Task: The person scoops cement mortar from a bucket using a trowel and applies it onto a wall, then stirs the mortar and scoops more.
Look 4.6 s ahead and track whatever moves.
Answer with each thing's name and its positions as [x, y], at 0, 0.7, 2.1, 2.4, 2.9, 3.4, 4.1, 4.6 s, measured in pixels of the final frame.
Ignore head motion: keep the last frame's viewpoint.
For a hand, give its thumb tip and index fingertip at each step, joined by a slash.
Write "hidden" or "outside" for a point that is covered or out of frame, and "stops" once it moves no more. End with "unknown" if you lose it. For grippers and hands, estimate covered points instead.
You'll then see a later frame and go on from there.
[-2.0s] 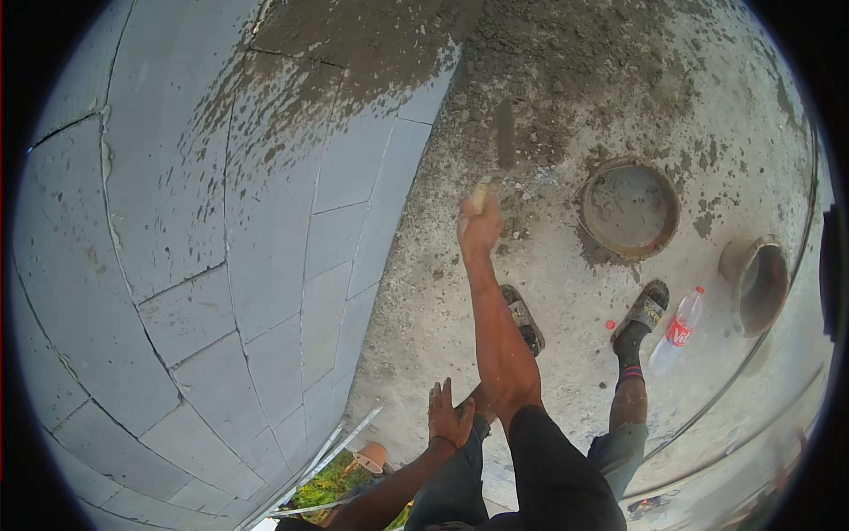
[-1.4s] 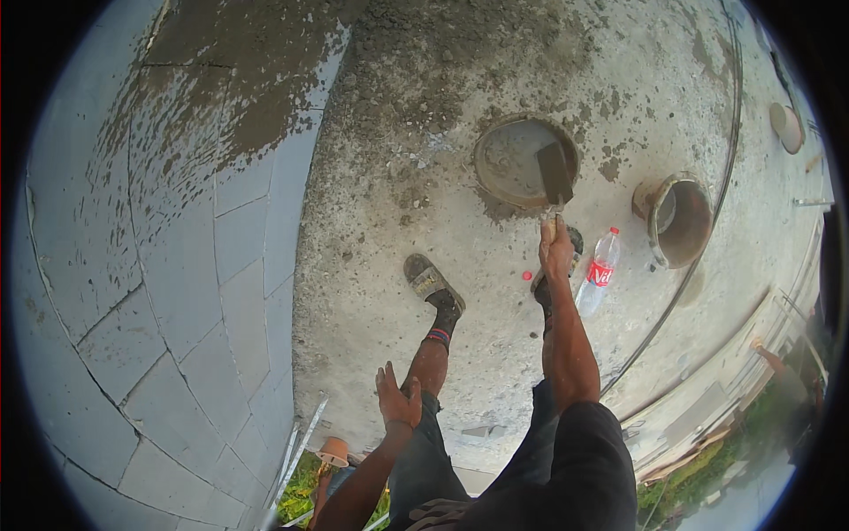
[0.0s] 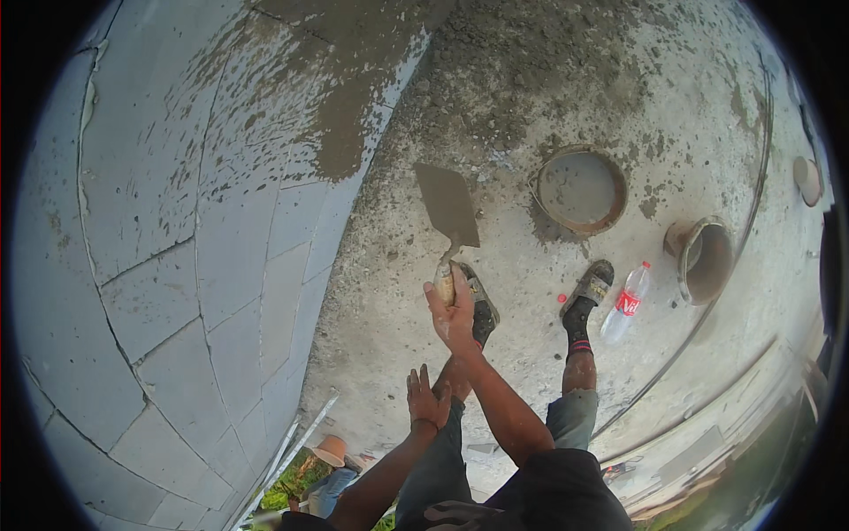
trowel with wooden handle: [452, 219] [580, 200] [629, 202] [582, 197] [555, 238] [315, 293] [662, 319] [622, 347]
bucket of mortar: [580, 191] [580, 191] [580, 191] [580, 191] [580, 191] [580, 191] [580, 191] [575, 214]
left hand: [447, 389]/[425, 368] [453, 404]/[428, 385] [423, 405]/[399, 388] [423, 410]/[399, 394] [410, 410]/[389, 393] [412, 421]/[395, 401] [542, 210]/[525, 204] [538, 222]/[530, 225]
right hand: [431, 283]/[448, 261] [586, 236]/[578, 234] [604, 231]/[616, 225] [591, 229]/[582, 233] [522, 281]/[530, 266] [309, 354]/[321, 332] [626, 355]/[634, 350] [583, 386]/[595, 378]

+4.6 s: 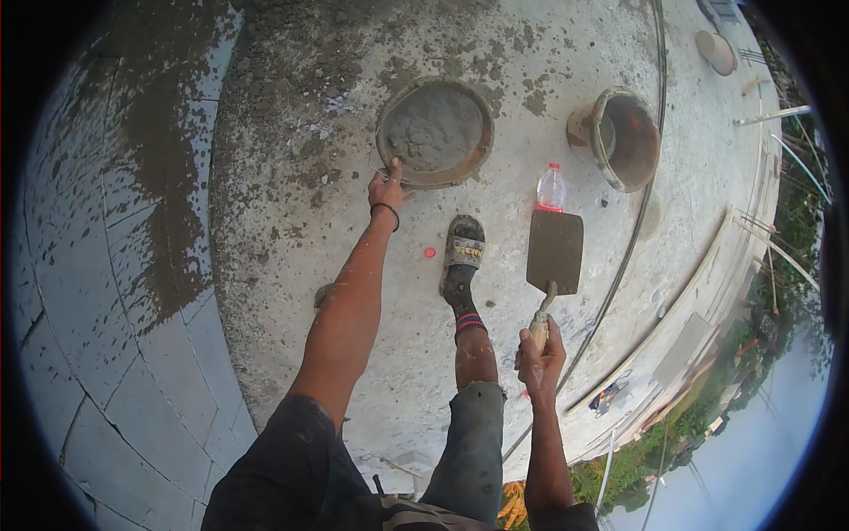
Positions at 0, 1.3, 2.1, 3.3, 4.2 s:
trowel with wooden handle: [553, 265] [351, 329] [128, 390] [372, 354] [283, 366]
bucket of mortar: [435, 133] [355, 312] stops
left hand: [392, 157]/[389, 166] [276, 456]/[253, 440] stops
right hand: [520, 332]/[534, 314] [370, 364]/[364, 354] [167, 424]/[163, 406] [375, 394]/[375, 378] [282, 416]/[292, 396]

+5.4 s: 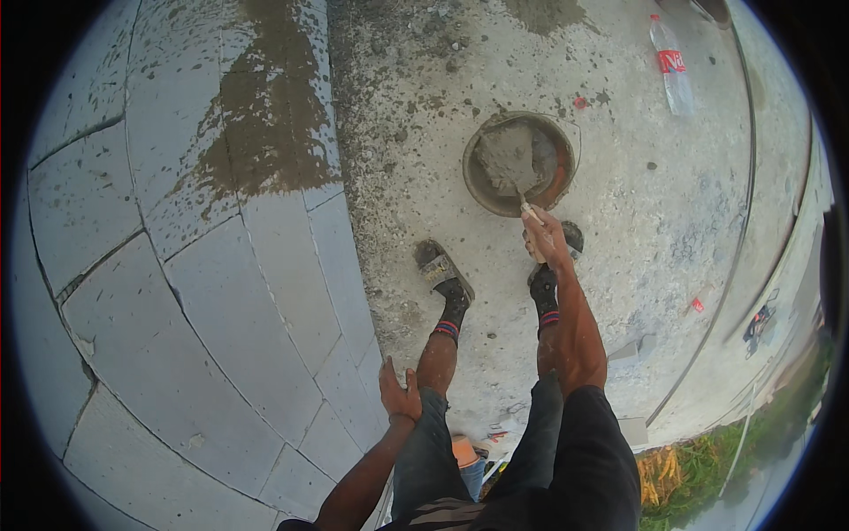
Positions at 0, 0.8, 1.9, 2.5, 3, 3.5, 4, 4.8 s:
trowel with wooden handle: [512, 170] [323, 26] [521, 169] outside [503, 197] [525, 178] [725, 97] [557, 243]
left hand: [411, 371]/[387, 358] [406, 358]/[380, 345] [410, 368]/[385, 354] [420, 363]/[393, 351] [416, 369]/[390, 357] [411, 371]/[387, 359] [405, 355]/[378, 342] [424, 368]/[396, 355]
right hand: [523, 213]/[521, 209] [352, 117]/[363, 96] [537, 222]/[534, 210] [326, 122]/[336, 72] [509, 267]/[522, 239] [531, 218]/[530, 213] [670, 163]/[688, 143] [537, 309]/[555, 284]

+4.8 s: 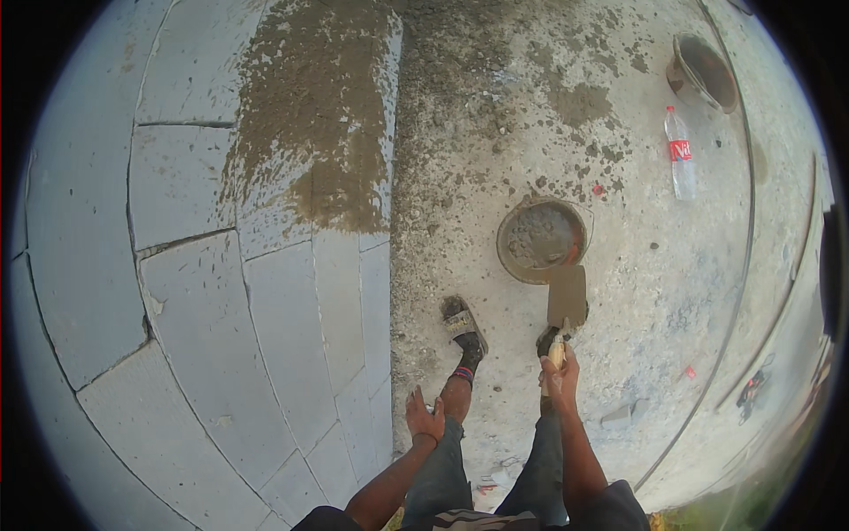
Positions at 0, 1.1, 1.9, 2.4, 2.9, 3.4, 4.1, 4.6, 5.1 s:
trowel with wooden handle: [566, 307] [635, 315] [626, 289] [619, 226] [587, 516] outside hidden [174, 370] [305, 480]
bucket of mortar: [543, 240] [539, 238] [535, 240] [539, 260] outside outside [363, 518] [292, 503] [230, 517]
left hand: [441, 401]/[417, 387] [591, 230]/[564, 218] [505, 257]/[496, 251] [502, 289]/[503, 271] outside/[371, 529] outside [348, 517]/[336, 494] [294, 500]/[284, 477] [250, 482]/[238, 462]
right hand: [545, 358]/[561, 340] [611, 359]/[619, 351] [605, 340]/[614, 327] [605, 266]/[607, 254] outside/[676, 530] outside unknown

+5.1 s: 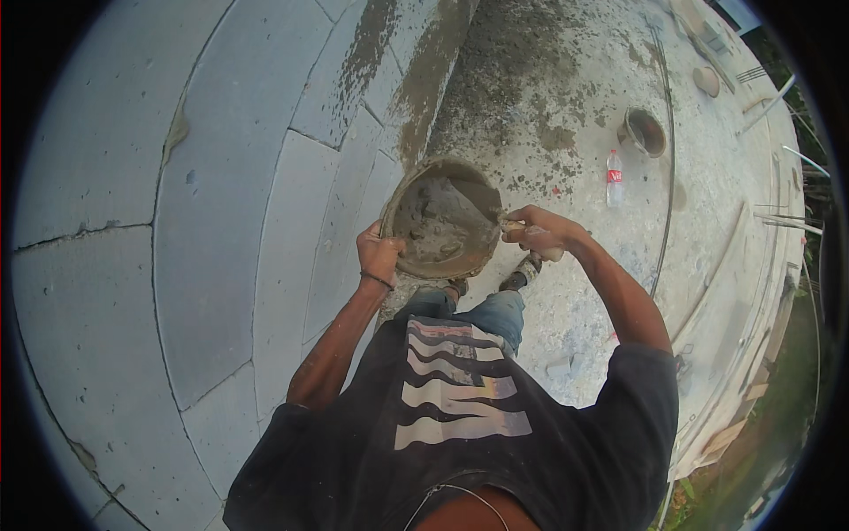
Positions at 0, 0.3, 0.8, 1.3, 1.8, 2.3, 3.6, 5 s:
trowel with wooden handle: [483, 207] [479, 222] [683, 199] [458, 190] [476, 237] [598, 169] [472, 237] [496, 234]
bucket of mortar: [442, 220] [437, 223] [409, 252] [409, 257] [438, 235] [418, 232] [434, 234] [432, 239]
left hand: [400, 249]/[403, 228] [396, 250]/[396, 231] [370, 283]/[367, 265] [369, 288]/[367, 271] [398, 254]/[402, 236] [380, 258]/[378, 242] [394, 254]/[396, 237] [399, 261]/[402, 249]
right hand: [506, 237]/[511, 238] [517, 257]/[506, 260] [642, 208]/[648, 204] [471, 248]/[475, 226] [503, 257]/[501, 262] [596, 221]/[584, 204] [502, 265]/[501, 268] [512, 271]/[517, 262]

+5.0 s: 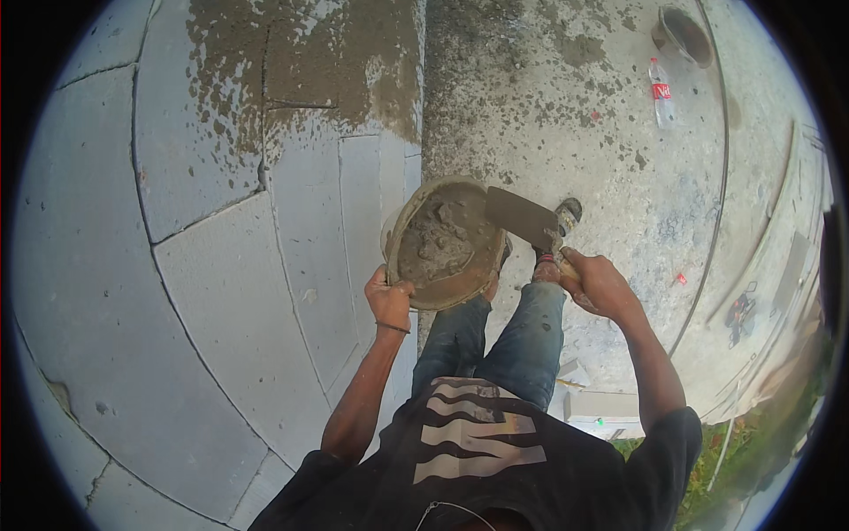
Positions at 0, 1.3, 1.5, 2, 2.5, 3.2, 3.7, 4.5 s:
trowel with wooden handle: [533, 224] [333, 89] [487, 136] [506, 186] [494, 215] outside [632, 184] [723, 86]
bucket of mortar: [446, 244] [419, 250] [427, 236] [461, 208] [455, 207] [438, 237] [461, 194] [640, 14]
left hand: [408, 286]/[408, 269] [393, 290]/[384, 273] [394, 279]/[389, 262] [421, 237]/[419, 223] [414, 242]/[411, 226] [404, 277]/[398, 259] [425, 233]/[418, 214] [615, 15]/[606, 2]
right hand: [561, 281]/[567, 261] [388, 153]/[384, 120] [497, 224]/[507, 187] [538, 211]/[539, 189] [538, 252]/[530, 263] outside [614, 221]/[618, 217] [740, 134]/[741, 127]

